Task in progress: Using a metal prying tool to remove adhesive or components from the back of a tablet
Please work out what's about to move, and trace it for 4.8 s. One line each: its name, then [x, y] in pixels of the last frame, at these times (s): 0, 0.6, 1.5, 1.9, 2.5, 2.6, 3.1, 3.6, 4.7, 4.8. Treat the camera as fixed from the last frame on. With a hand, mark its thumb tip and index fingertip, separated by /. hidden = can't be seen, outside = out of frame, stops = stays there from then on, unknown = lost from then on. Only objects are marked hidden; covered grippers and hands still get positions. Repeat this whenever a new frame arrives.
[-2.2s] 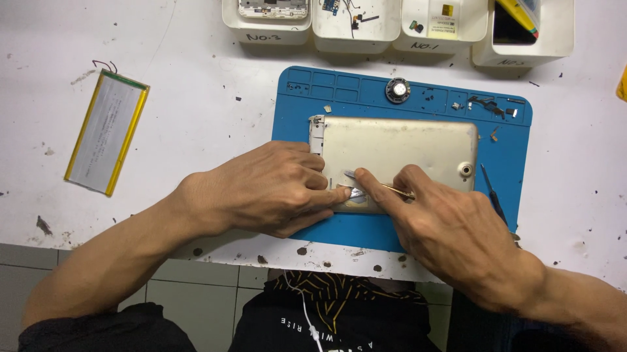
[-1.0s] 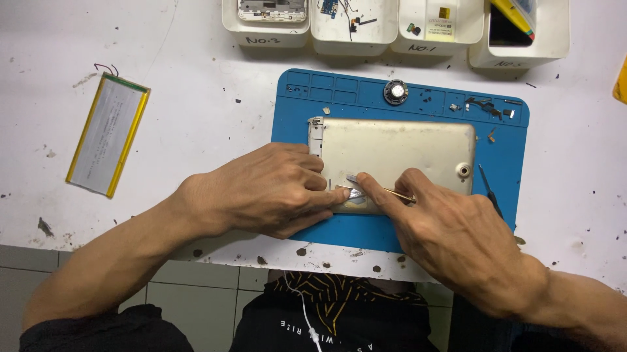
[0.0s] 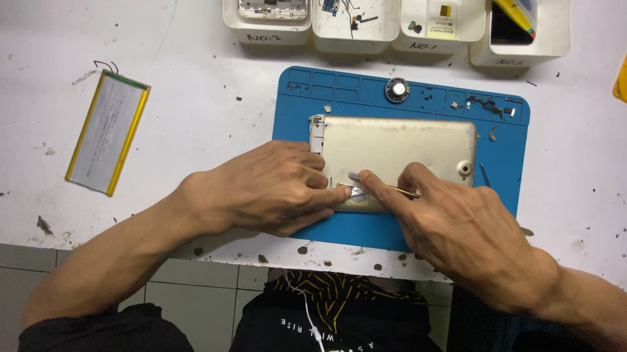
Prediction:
gold metal prying spatula: [414, 195] [437, 178] [461, 79] [428, 91] [419, 97] [420, 95] [419, 98] [453, 97] [418, 117] [418, 117]
left hand: [336, 210]/[340, 197] [332, 210]/[343, 196] [334, 212]/[337, 200] [334, 212]/[344, 199] [335, 212]/[342, 198] [334, 212]/[342, 197] [335, 211]/[342, 197] [352, 198]/[339, 194] [362, 186]/[354, 188] [361, 188]/[354, 188]
right hand: [409, 208]/[363, 170] [422, 195]/[379, 149] [405, 119]/[387, 128] [359, 156]/[367, 148] [356, 158]/[363, 150] [356, 155]/[365, 147] [352, 158]/[363, 149] [396, 157]/[391, 159] [377, 164]/[400, 134] [377, 166]/[401, 135]

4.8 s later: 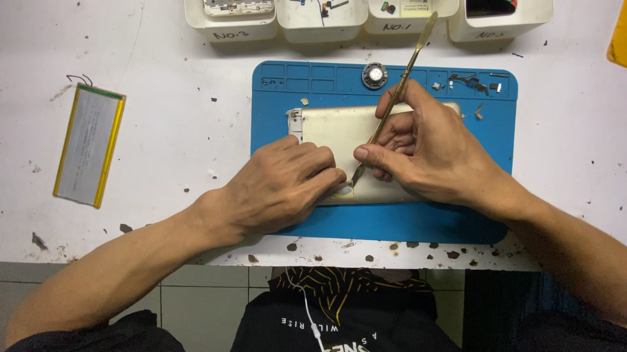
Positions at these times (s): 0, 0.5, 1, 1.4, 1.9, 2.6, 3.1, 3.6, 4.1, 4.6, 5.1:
gold metal prying spatula: [394, 100] [399, 100] [412, 104] [408, 104] [423, 106] [484, 175] [450, 213] [468, 201] [448, 179] [434, 153] [439, 156]
small silver sticker: [344, 188] [345, 188] [345, 188] [344, 188] [346, 188] [345, 189] hidden hidden hidden hidden [334, 166]
left hand: [341, 178]/[335, 179] [343, 175]/[333, 178] [342, 174]/[328, 180] [343, 173]/[327, 181] [336, 169]/[340, 172] [336, 176]/[344, 177] [338, 185]/[346, 183] [338, 173]/[347, 179] [344, 177]/[347, 177] [343, 174]/[351, 174] [345, 187]/[359, 179]
right hand: [357, 155]/[379, 120] [358, 162]/[381, 124] [377, 134]/[392, 123] [372, 137]/[389, 126] [383, 134]/[394, 130] [470, 199]/[447, 172] [536, 217]/[450, 214] [440, 216]/[442, 192] [415, 192]/[392, 177] [397, 172]/[384, 169] [399, 174]/[390, 170]

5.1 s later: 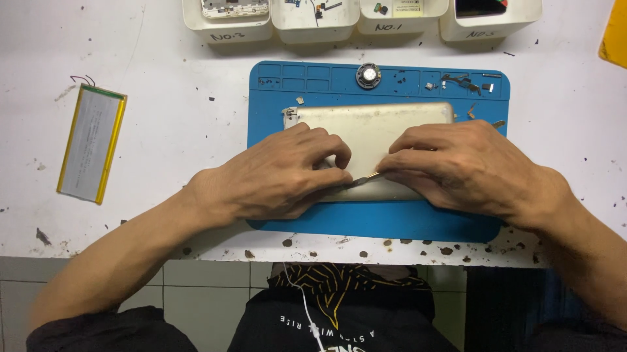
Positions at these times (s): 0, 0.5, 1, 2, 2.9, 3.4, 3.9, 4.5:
gold metal prying spatula: [429, 154] [426, 153] [425, 158] [422, 160] [431, 174] [438, 168] [428, 172] [422, 174]
left hand: [337, 184]/[351, 176] [339, 175]/[342, 176] [339, 174]/[341, 176] [339, 178]/[336, 180] [329, 194]/[356, 185] [328, 190]/[333, 191] [335, 179]/[340, 181] [340, 179]/[338, 179]
right hand: [390, 171]/[382, 168] [392, 172]/[379, 167] [390, 178]/[377, 169] [389, 176]/[374, 170] [397, 193]/[383, 185] [393, 183]/[388, 175] [398, 178]/[378, 177] [399, 177]/[375, 176]

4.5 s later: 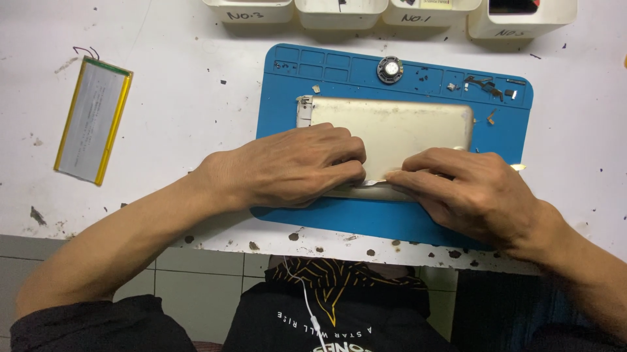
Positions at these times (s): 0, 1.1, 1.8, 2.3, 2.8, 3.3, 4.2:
gold metal prying spatula: [439, 176] [438, 175] [437, 178] [438, 177] [436, 177] [446, 175] [424, 186]
left hand: [354, 176]/[351, 176] [356, 177]/[353, 175] [354, 173]/[351, 176] [354, 173]/[352, 174] [351, 172]/[354, 175] [341, 190]/[371, 191] [346, 186]/[344, 185]
right hand: [413, 178]/[390, 175] [405, 180]/[388, 176] [407, 182]/[387, 179] [404, 177]/[389, 175] [408, 180]/[386, 174] [401, 185]/[393, 176] [386, 193]/[374, 188]

